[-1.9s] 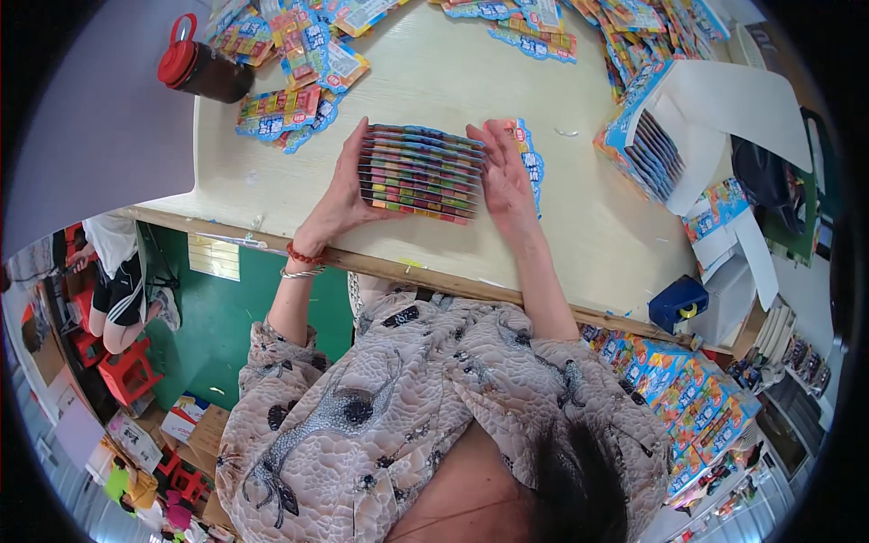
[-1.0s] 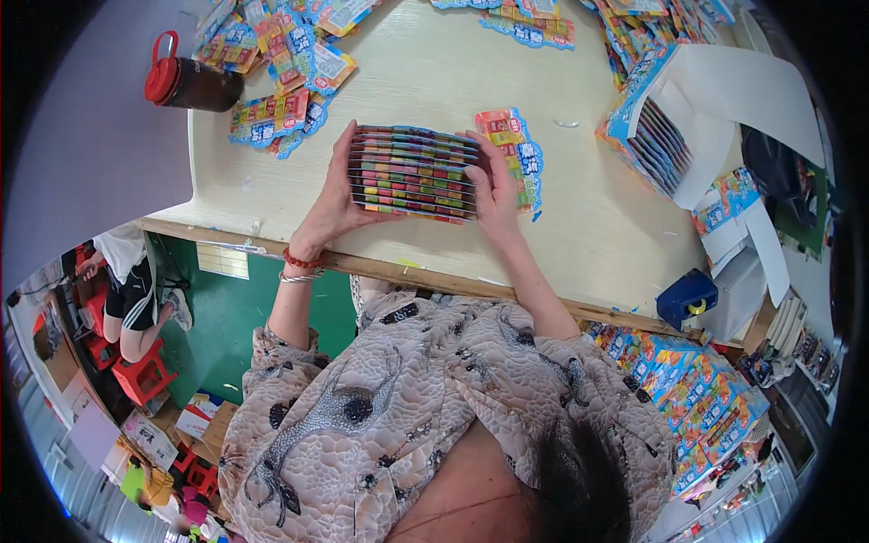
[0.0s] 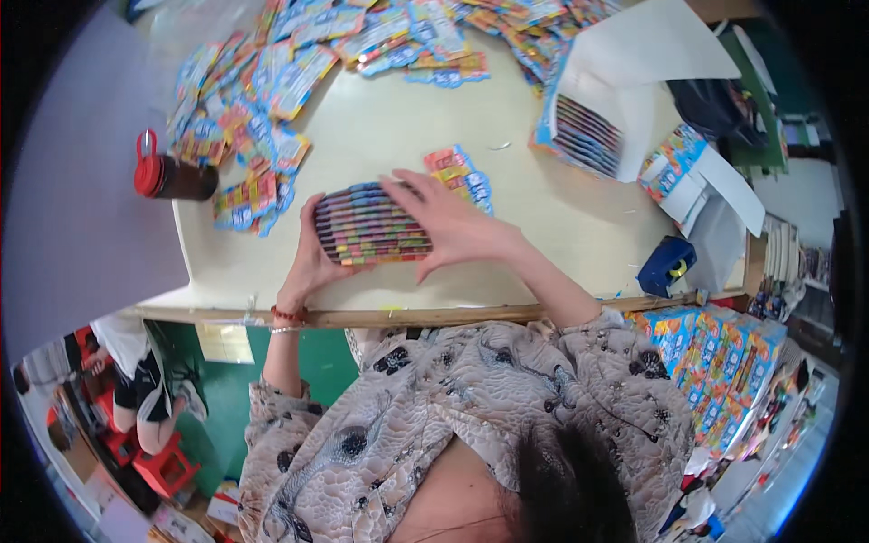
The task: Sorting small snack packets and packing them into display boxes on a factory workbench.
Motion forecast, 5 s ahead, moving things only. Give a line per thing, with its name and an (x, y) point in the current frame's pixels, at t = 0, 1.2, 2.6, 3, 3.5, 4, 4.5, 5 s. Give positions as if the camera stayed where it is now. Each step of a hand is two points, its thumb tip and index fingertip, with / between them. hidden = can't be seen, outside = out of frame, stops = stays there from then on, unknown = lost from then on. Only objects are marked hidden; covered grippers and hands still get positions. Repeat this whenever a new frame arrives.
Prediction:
stack of colorful snack packets: (372, 224) (611, 85) (605, 106) (600, 183) stops
blue cardboard display box with lid: (584, 129) (584, 129) (578, 134) (561, 197) (567, 205) (573, 209) (568, 206) (560, 190)
left hand: (373, 268)/(325, 193) (565, 94)/(593, 44) (531, 103)/(534, 100) (525, 155)/(530, 140) (514, 188)/(537, 151) (533, 211)/(541, 169) (524, 212)/(534, 174) (563, 275)/(583, 243)
right hand: (414, 266)/(391, 170) (607, 127)/(633, 73) (633, 158)/(649, 135) (609, 212)/(616, 197) (591, 148)/(582, 134) (553, 152)/(550, 141) (595, 171)/(597, 163) (606, 217)/(610, 215)

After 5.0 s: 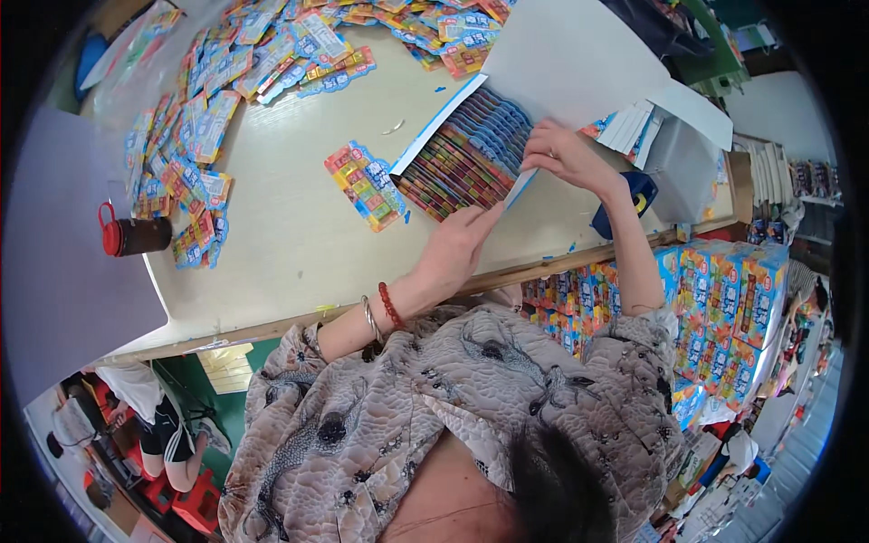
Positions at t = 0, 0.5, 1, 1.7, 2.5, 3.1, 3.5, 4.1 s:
stack of colorful snack packets: (494, 130) (494, 129) (502, 109) hidden hidden hidden hidden hidden
blue cardboard display box with lid: (466, 153) (469, 155) (488, 149) (497, 145) (494, 148) stops
left hand: (490, 239)/(500, 201) (468, 248)/(483, 210) (469, 96)/(462, 61) (452, 97)/(475, 83) (437, 201)/(439, 152) (430, 196)/(435, 173) (429, 208)/(433, 193) (440, 216)/(470, 195)
right hand: (525, 166)/(532, 163) (490, 189)/(540, 167) (537, 96)/(538, 96) (555, 112)/(561, 91) (545, 191)/(559, 165) (525, 224)/(527, 195) (527, 226)/(527, 209) (492, 233)/(495, 210)

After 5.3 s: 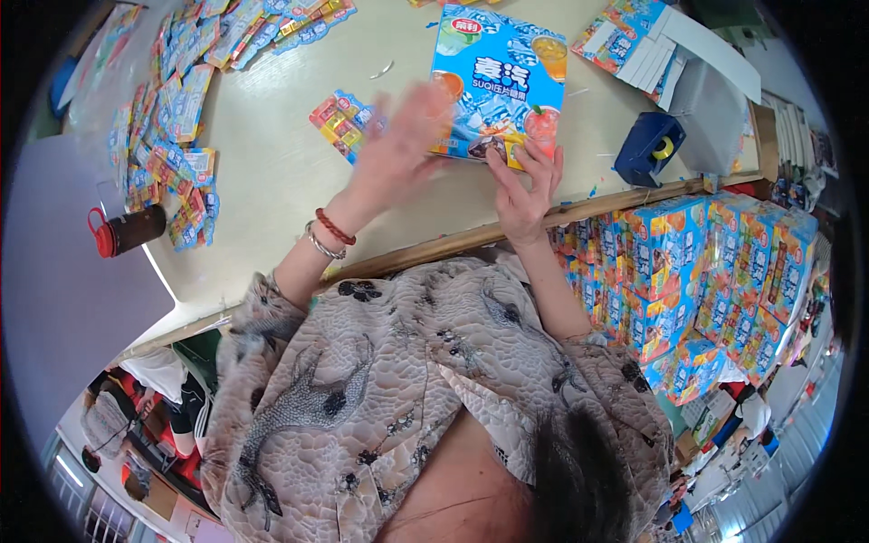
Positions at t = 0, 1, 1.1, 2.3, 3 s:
blue cardboard display box with lid: (497, 87) (501, 70) stops
strip of clear tape: hidden (658, 155) (658, 157) (508, 139) (512, 141)
left hand: (442, 148)/(459, 103) (469, 139)/(504, 122) (471, 138)/(506, 120) (476, 136)/(507, 110) (494, 141)/(509, 123)
right hand: (498, 174)/(487, 155) (665, 167)/(666, 172) (664, 163)/(661, 167) (512, 143)/(503, 147) (493, 153)/(484, 140)

